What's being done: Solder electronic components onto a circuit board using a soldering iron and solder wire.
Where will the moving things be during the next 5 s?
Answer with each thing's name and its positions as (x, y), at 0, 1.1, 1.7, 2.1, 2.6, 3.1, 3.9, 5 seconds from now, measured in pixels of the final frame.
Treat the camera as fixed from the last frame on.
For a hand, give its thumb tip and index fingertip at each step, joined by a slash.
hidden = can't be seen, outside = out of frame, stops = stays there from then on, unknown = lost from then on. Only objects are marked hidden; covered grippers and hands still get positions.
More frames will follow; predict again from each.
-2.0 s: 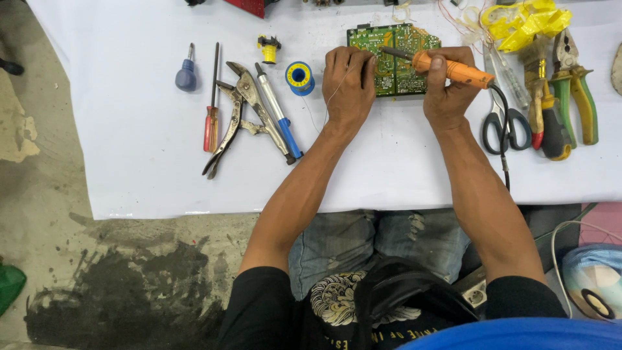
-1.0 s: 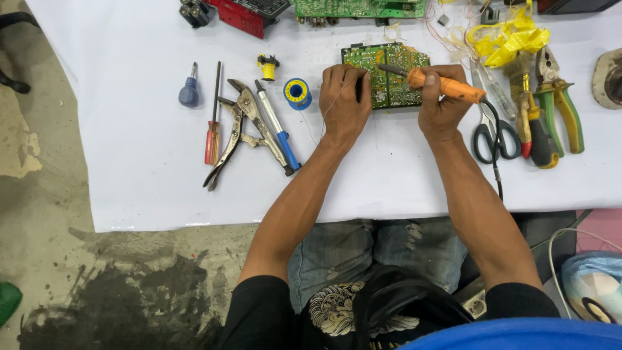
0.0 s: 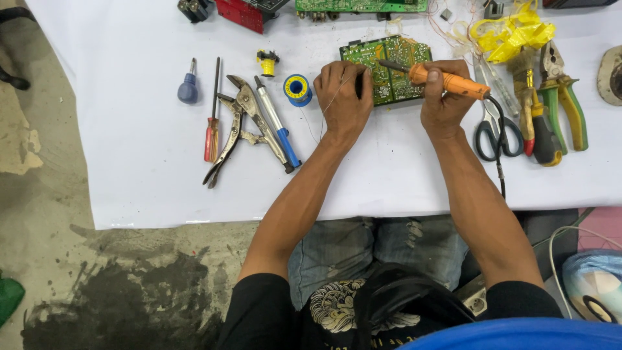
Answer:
orange soldering iron: (435, 77) (438, 67) (407, 72) (409, 70) (439, 64) (431, 80) stops
thin solder wire: (326, 107) (322, 98) (323, 94) (322, 95) (320, 94) (326, 108) (325, 107) (329, 112)
left hand: (366, 69)/(364, 71) (369, 69)/(369, 68) (378, 74)/(379, 71) (381, 76)/(380, 70) (369, 67)/(370, 65) (366, 70)/(366, 65) stops
right hand: (434, 70)/(429, 67) (434, 69)/(437, 51) (388, 78)/(395, 65) (392, 71)/(398, 61) (432, 67)/(433, 51) (429, 77)/(421, 67) stops

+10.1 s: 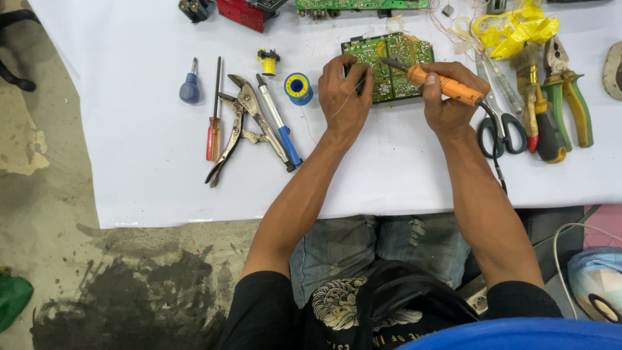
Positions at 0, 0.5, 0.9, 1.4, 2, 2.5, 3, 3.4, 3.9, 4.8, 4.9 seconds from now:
orange soldering iron: (432, 80) (428, 80) (446, 60) (462, 31) (454, 58) (446, 69) (435, 50) (405, 70) (407, 74) (405, 65) (401, 69)
thin solder wire: (338, 109) (339, 109) (339, 110) (340, 109) (331, 104) (328, 94) (331, 97) (326, 88) (329, 76) stops
small green circuit board: (389, 68) (389, 68) (389, 69) (393, 65) (385, 62) (384, 58) (385, 52) stops
right hand: (433, 73)/(425, 68) (430, 75)/(422, 68) (453, 59)/(445, 41) (448, 20)/(445, 13) (445, 48)/(433, 48) (435, 59)/(426, 53) (420, 56)/(423, 37) (383, 66)/(387, 61) (381, 65)/(387, 66) (377, 63)/(388, 54) (378, 60)/(384, 58)

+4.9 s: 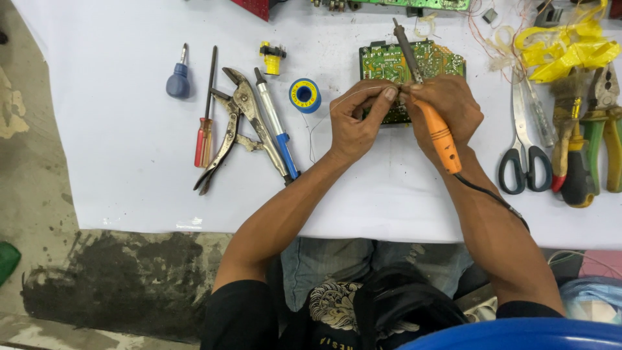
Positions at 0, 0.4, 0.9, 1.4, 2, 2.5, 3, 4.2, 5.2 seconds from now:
orange soldering iron: (429, 105) (431, 102) (445, 92) (442, 89) (454, 80) (448, 80) (471, 70) (476, 103) (463, 105)
left hand: (391, 89)/(397, 89) (387, 82)/(394, 81) (394, 88)/(395, 80) (398, 85)/(399, 79) (397, 82)/(398, 74) (395, 81)/(395, 70) (390, 77)/(387, 68) (389, 70)/(389, 62) (391, 67)/(392, 60)
right hand: (402, 89)/(411, 90) (402, 87)/(412, 86) (412, 81)/(430, 73) (409, 81)/(428, 70) (418, 74)/(442, 58) (415, 74)/(436, 58) (448, 68)/(457, 46) (466, 93)/(473, 82) (448, 98)/(459, 84)

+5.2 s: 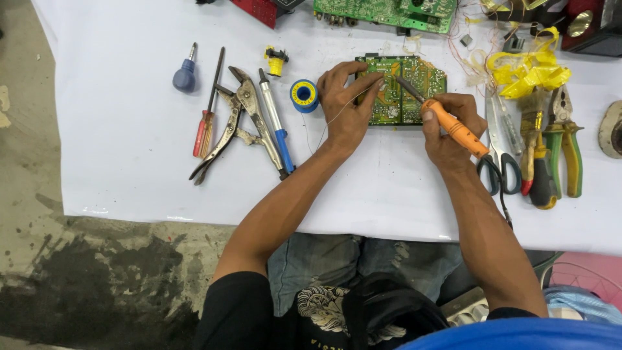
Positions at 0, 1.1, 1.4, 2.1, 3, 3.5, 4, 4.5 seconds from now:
thin solder wire: (342, 109) (345, 117) (344, 117) (346, 120) (347, 122) (345, 120) (344, 119) (339, 112)
left hand: (380, 81)/(381, 75) (381, 87)/(382, 81) (380, 87)/(382, 82) (381, 89)/(381, 88) stops

